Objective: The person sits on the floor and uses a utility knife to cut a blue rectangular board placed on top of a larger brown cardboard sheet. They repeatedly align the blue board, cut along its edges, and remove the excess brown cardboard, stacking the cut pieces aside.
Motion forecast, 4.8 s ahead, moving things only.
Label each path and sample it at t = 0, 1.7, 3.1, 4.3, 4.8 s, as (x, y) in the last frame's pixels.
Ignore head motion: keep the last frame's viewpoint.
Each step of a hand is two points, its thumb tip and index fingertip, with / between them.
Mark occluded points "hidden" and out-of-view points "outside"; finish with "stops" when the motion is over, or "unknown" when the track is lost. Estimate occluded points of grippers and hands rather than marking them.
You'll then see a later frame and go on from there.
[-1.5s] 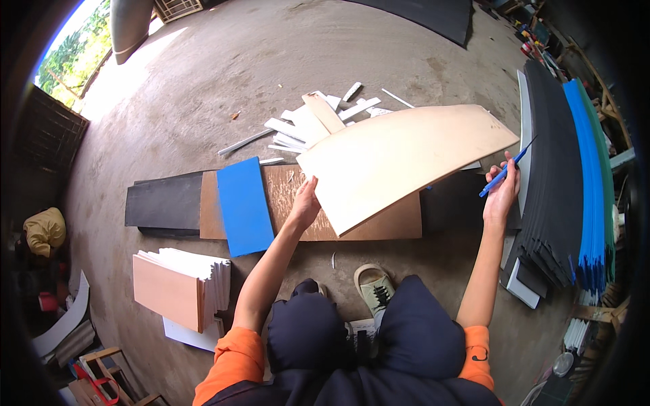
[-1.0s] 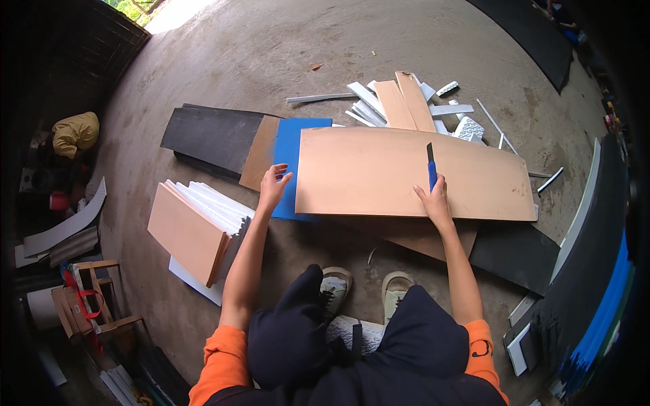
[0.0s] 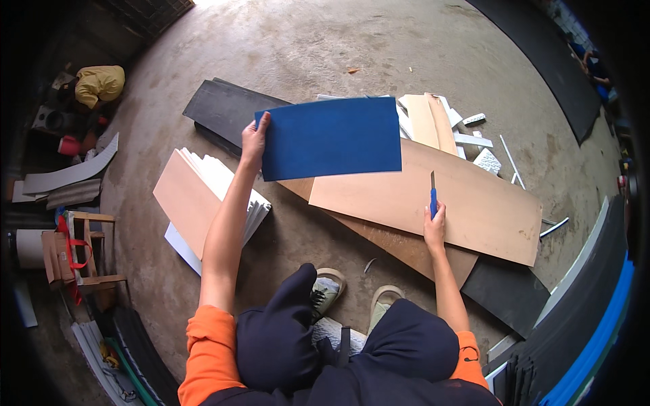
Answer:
blue utility knife: (434, 199) (464, 212) (459, 218) stops
blue rectangular board: (331, 138) (374, 206) (382, 146) (377, 207) (375, 208)
left hand: (269, 115)/(276, 123) (330, 172)/(325, 175) (390, 203)/(380, 181) unknown
right hand: (427, 208)/(437, 201) (450, 215)/(461, 214) (412, 195)/(410, 186) (424, 224)/(436, 214) (425, 226)/(436, 215)

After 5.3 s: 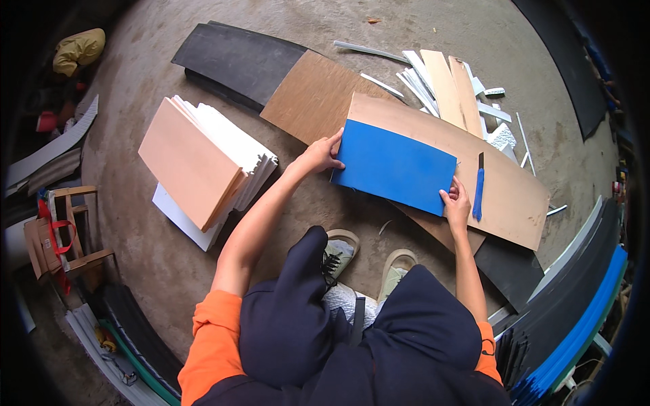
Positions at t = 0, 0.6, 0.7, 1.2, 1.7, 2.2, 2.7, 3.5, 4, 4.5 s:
blue utility knife: (478, 189) (478, 189) (478, 189) (478, 189) (478, 189) (478, 189) (478, 189) (480, 171) (459, 173) (453, 184)
left hand: (340, 168)/(343, 128) (334, 188)/(346, 155) (332, 186)/(346, 154) (331, 185)/(344, 154) (331, 185)/(345, 154) (338, 201)/(359, 156) (427, 213)/(442, 170) (433, 197)/(443, 157) stops
right hand: (440, 192)/(454, 177) (440, 194)/(452, 176) (440, 194)/(451, 176) (438, 190)/(448, 179) (438, 189)/(448, 180) (435, 188)/(443, 183) (434, 189)/(442, 186) (472, 179)/(482, 171) (453, 174)/(458, 173) (450, 180)/(454, 184)

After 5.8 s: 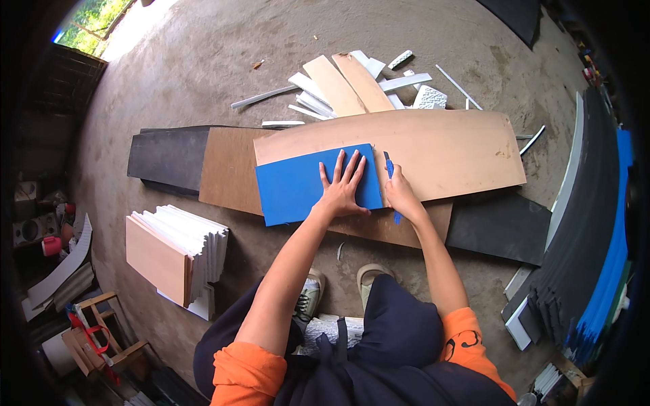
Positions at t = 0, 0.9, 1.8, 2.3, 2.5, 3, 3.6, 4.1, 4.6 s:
blue utility knife: (392, 183) (385, 180) (408, 192) (381, 131) (381, 133) (382, 149) (383, 150) (385, 153) (387, 164)
blue rectangular board: (319, 183) (319, 183) (319, 183) (319, 183) (318, 182) (314, 179) (315, 158) (309, 163) (304, 168)
right hand: (387, 173)/(387, 171) (376, 172)/(384, 167) (402, 182)/(405, 182) (376, 119)/(377, 112) (375, 120)/(377, 113) (377, 138)/(378, 130) (378, 138)/(377, 129) (382, 145)/(382, 150) (374, 162)/(377, 163)

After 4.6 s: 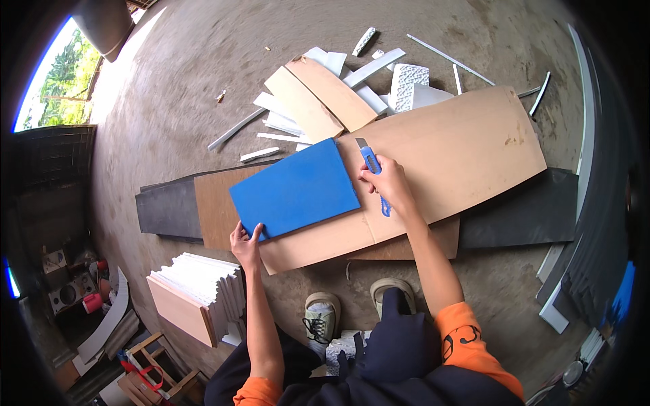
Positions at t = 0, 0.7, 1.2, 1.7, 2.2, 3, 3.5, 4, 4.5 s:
blue utility knife: (375, 173) (370, 186) (373, 178) (372, 166) (361, 162) (396, 258) (365, 166) (390, 245) (404, 269)
left hand: (259, 224)/(242, 220) (256, 226)/(240, 223) (264, 221)/(239, 207) (315, 207)/(286, 171) (350, 210)/(321, 168) (350, 207)/(321, 164) unknown
right hand: (359, 174)/(364, 173) (355, 191)/(361, 181) (357, 185)/(364, 178) (362, 159)/(371, 157) (347, 150)/(358, 151) (387, 248)/(395, 250) (351, 151)/(360, 154) (381, 235)/(388, 233) (394, 252)/(400, 255)

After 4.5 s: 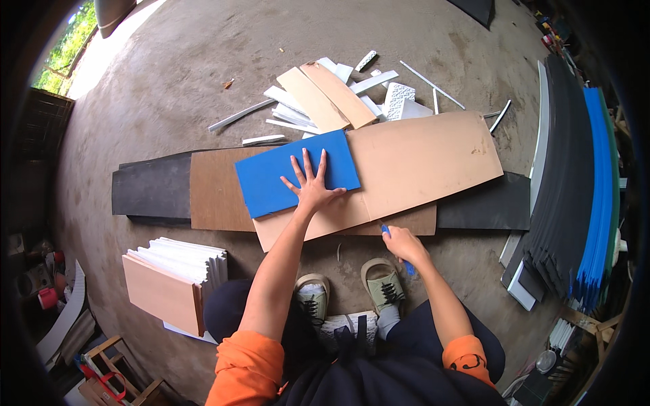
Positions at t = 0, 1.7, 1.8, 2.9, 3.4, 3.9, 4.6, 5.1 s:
blue utility knife: (395, 247) (419, 174) (428, 171) (406, 202) (408, 182) (389, 181) (383, 175) (381, 182)
long brown cardboard sheet: (381, 171) (385, 177) (388, 172) (393, 169) (394, 165) (383, 167) stops
left hand: (345, 194)/(323, 152) (346, 167)/(338, 137) (352, 163)/(348, 131) (360, 156)/(355, 145) (359, 152)/(361, 145) (357, 157)/(364, 142) (360, 159)/(365, 142) (362, 157)/(362, 149)
right hand: (387, 231)/(390, 235) (415, 166)/(419, 159) (427, 162)/(425, 162) (398, 214)/(407, 191) (402, 198)/(409, 191) (384, 187)/(393, 190) (376, 180)/(385, 184) (374, 189)/(384, 193)

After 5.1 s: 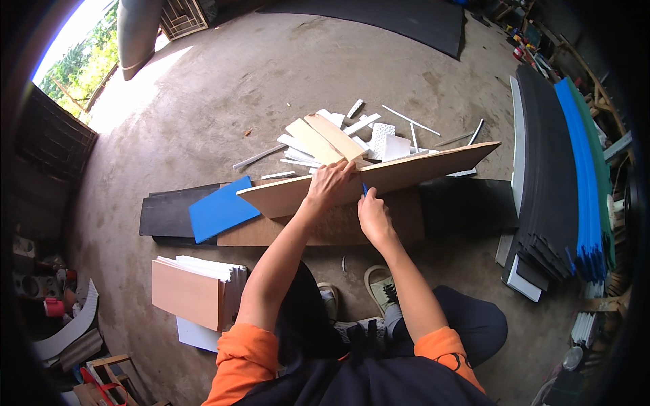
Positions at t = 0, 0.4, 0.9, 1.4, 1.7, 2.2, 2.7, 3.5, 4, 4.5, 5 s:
blue utility knife: (366, 191) (363, 182) (363, 187) (362, 187) (361, 189) (362, 197) (361, 204) (387, 221) (456, 160) (468, 162) (435, 155)
long brown cardboard sheet: (368, 183) (367, 180) (366, 180) (366, 179) (366, 182) (366, 179) (363, 182) (405, 157) stops
short brown cardboard piece: hidden hidden hidden hidden hidden hidden hidden (295, 191) (348, 181) (367, 209) (345, 199)
left hand: (350, 174)/(350, 168) (355, 172)/(349, 164) (356, 169)/(353, 165) (357, 168)/(350, 168) (357, 171)/(351, 169) (356, 169)/(349, 167) (358, 170)/(351, 166) (350, 164)/(340, 160) (304, 125)/(307, 128) (318, 127)/(320, 136) (304, 126)/(300, 127)
right hand: (361, 196)/(369, 199) (366, 189)/(367, 189) (367, 196)/(370, 195) (366, 194)/(367, 196) (359, 196)/(365, 197) (359, 202)/(367, 198) (356, 206)/(361, 197) (384, 227)/(389, 229) (436, 174)/(447, 166) (442, 171)/(456, 170) (415, 167)/(428, 163)

